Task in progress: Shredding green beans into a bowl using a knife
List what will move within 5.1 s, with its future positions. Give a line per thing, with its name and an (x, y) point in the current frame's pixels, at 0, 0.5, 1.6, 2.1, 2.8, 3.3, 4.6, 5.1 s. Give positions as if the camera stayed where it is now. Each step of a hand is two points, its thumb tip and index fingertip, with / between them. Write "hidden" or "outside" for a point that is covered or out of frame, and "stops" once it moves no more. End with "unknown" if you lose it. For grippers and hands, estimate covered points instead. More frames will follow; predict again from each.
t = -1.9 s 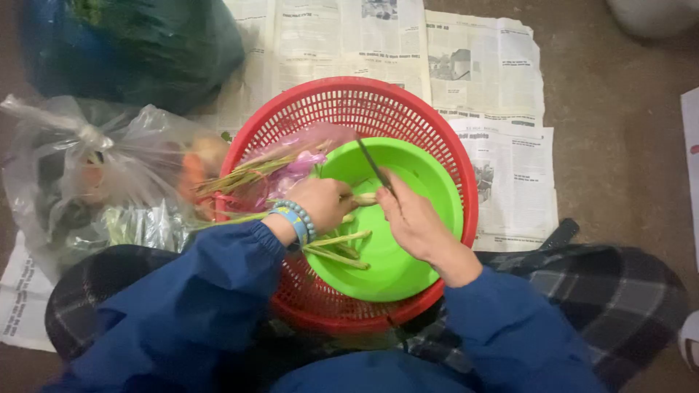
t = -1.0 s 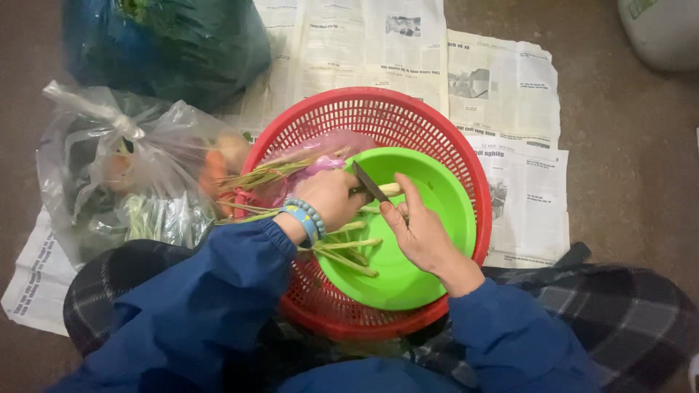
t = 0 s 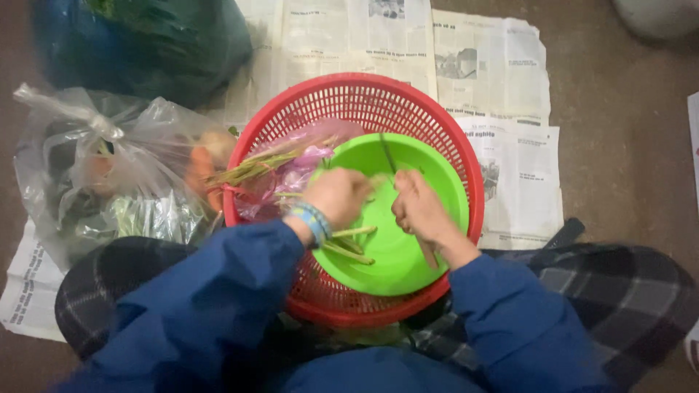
knife with wooden handle: (399, 183) hidden (360, 200) (369, 201) (418, 218) (364, 195) (410, 210) (363, 191)
lemongrass stalk: (333, 194) (337, 203) (339, 209) (340, 201) (357, 216) (338, 202) (341, 201) (337, 194)
left hand: (367, 192)/(371, 193) (380, 209)/(369, 223) (368, 220)/(362, 222) (357, 200)/(357, 210) (369, 220)/(378, 221) (358, 202)/(362, 200) (385, 212)/(392, 217) (359, 194)/(365, 193)
right hand: (401, 172)/(393, 181) (390, 183)/(388, 188) (367, 206)/(373, 166) (369, 205)/(372, 181) (412, 171)/(405, 190) (367, 200)/(369, 199) (404, 163)/(398, 179) (371, 194)/(364, 173)

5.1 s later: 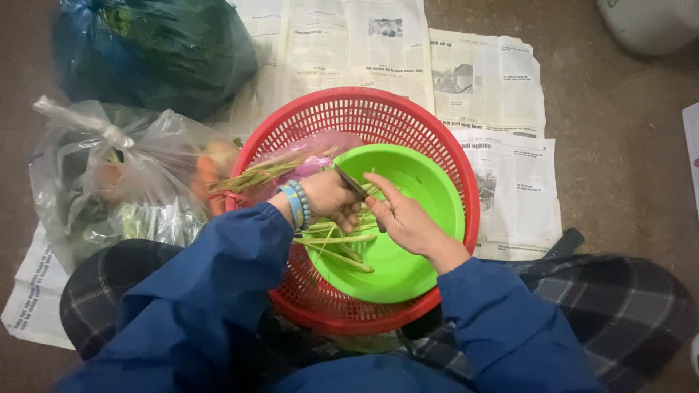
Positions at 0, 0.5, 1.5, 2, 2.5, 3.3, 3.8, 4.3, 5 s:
knife with wooden handle: (364, 194) (404, 198) (408, 184) (402, 186) (395, 187) (397, 198) (360, 198) (360, 193) (392, 205)
lemongrass stalk: (339, 199) (359, 206) hidden hidden hidden hidden hidden hidden hidden
lemongrass stalk: hidden hidden (338, 204) (324, 190) (336, 200) (346, 208) (332, 225) (339, 207) (356, 205)
left hand: (360, 198)/(365, 197) (382, 215)/(374, 185) (350, 213)/(345, 209) (335, 196)/(335, 196) (360, 196)/(361, 206) (370, 203)/(370, 213) (363, 212)/(366, 210) (353, 216)/(356, 215) (365, 191)/(366, 201)
right hand: (371, 197)/(364, 178) (404, 165)/(401, 165) (400, 188)/(397, 184) (397, 178)/(388, 161) (394, 165)/(387, 183) (400, 164)/(386, 191) (361, 194)/(360, 194) (359, 195)/(362, 191) (371, 203)/(371, 197)

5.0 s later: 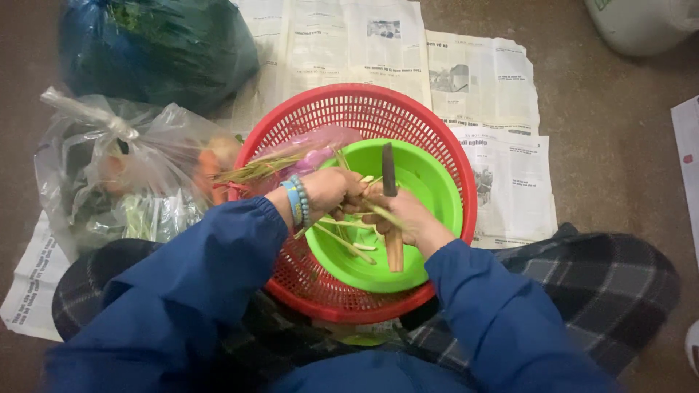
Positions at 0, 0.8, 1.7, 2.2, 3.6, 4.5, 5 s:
knife with wooden handle: (390, 199) (364, 181) (394, 190) (359, 191) (364, 185) (366, 175) (396, 186)
lemongrass stalk: (355, 199) (342, 188) (345, 214) (333, 212) (346, 193) (348, 183) (347, 180)
left hand: (363, 185)/(365, 194) (353, 187)/(351, 196) (380, 223)/(381, 231) (363, 204)/(361, 204) (365, 195)/(368, 195) (374, 186)/(364, 185) (355, 190)/(358, 191)
right hand: (369, 196)/(369, 191) (370, 182)/(379, 159) (395, 160)/(392, 166) (365, 194)/(365, 190) (367, 184)/(366, 185) (372, 180)/(369, 173) (391, 161)/(395, 162)

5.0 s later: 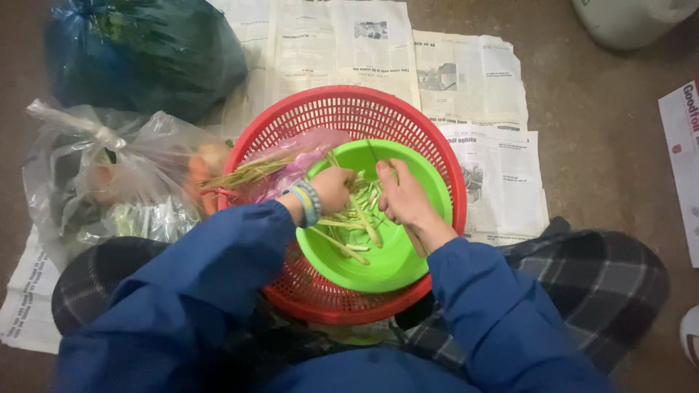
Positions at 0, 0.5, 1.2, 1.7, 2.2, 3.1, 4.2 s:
knife with wooden handle: (389, 186) (392, 213) (406, 194) (355, 191) (358, 185) (383, 186) (399, 190)
lemongrass stalk: hidden hidden (331, 206) (280, 202) (297, 204) (331, 210) (334, 199)
left hand: (349, 190)/(352, 192) (368, 190)/(374, 203) (357, 213)/(352, 214) (320, 200)/(317, 207) (337, 196)/(332, 206) (359, 209)/(353, 216) (357, 197)/(358, 203)
right hand: (383, 161)/(387, 162) (369, 171)/(366, 177) (399, 183)/(396, 181) (356, 191)/(352, 189) (364, 187)/(359, 168) (382, 171)/(381, 193) (395, 151)/(382, 179)

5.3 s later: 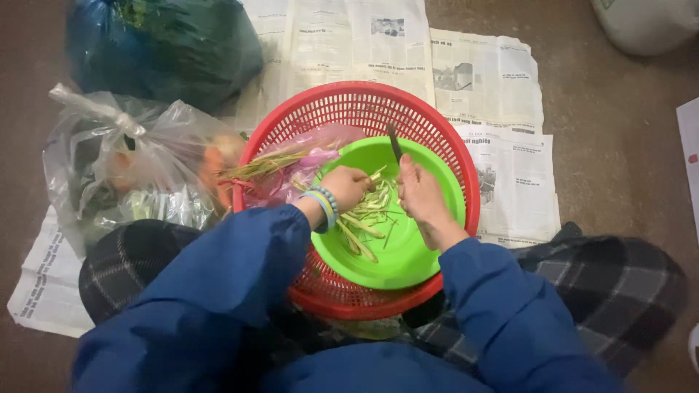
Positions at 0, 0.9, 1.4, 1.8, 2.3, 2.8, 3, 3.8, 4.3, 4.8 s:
knife with wooden handle: (405, 175) (372, 176) (393, 168) (385, 171) (375, 175) (403, 171) (419, 177) (374, 176) stops
lemongrass stalk: hidden hidden hidden hidden hidden (328, 202) (328, 202) (300, 185) (329, 193) (337, 195)
left hand: (370, 183)/(372, 187) (359, 205)/(365, 201) (361, 195)/(362, 191) (374, 192)/(372, 196) (368, 183)/(371, 188) (394, 223)/(383, 184) (357, 214)/(360, 203) (353, 174)/(351, 179) (358, 184)/(350, 194) (358, 195)/(360, 194)
right hand: (408, 154)/(395, 183) (373, 177)/(365, 163) (395, 161)/(389, 161) (376, 178)/(373, 184) (377, 173)/(369, 162) (401, 159)/(401, 170) (397, 163)/(404, 171) (376, 178)/(373, 172) (378, 173)/(383, 162) (381, 171)/(385, 157)

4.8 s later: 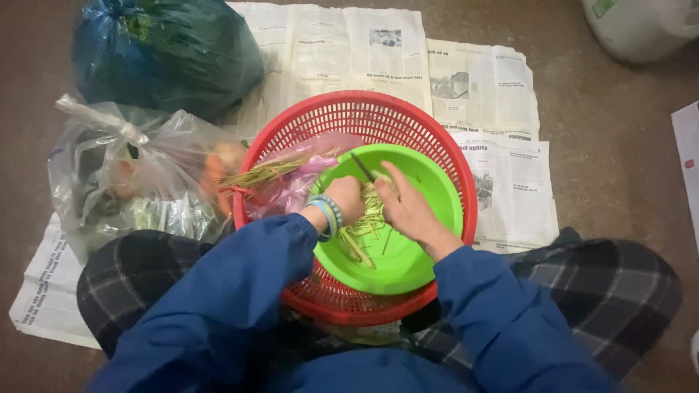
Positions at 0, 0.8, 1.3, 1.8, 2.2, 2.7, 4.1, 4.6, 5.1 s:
knife with wooden handle: (376, 183) (415, 186) (390, 179) (370, 190) (372, 184) (403, 190) (389, 181) (402, 189) (415, 197)
lemongrass stalk: (339, 200) (353, 202) (351, 196) (350, 194) (346, 192) (356, 212) (350, 193) (361, 199) hidden
left hand: (359, 200)/(361, 199) (378, 204)/(374, 217) (378, 200)/(382, 202) (362, 193)/(367, 196) (364, 196)/(358, 184) (375, 208)/(390, 212) (372, 186)/(364, 199) (374, 205)/(379, 221) (344, 240)/(337, 243)
right hand: (381, 176)/(385, 163) (397, 182)/(397, 185) (393, 171)/(388, 188) (372, 187)/(374, 191) (376, 184)/(373, 178) (403, 168)/(394, 198) (387, 175)/(384, 184) (374, 183)/(371, 194) (416, 170)/(410, 175)

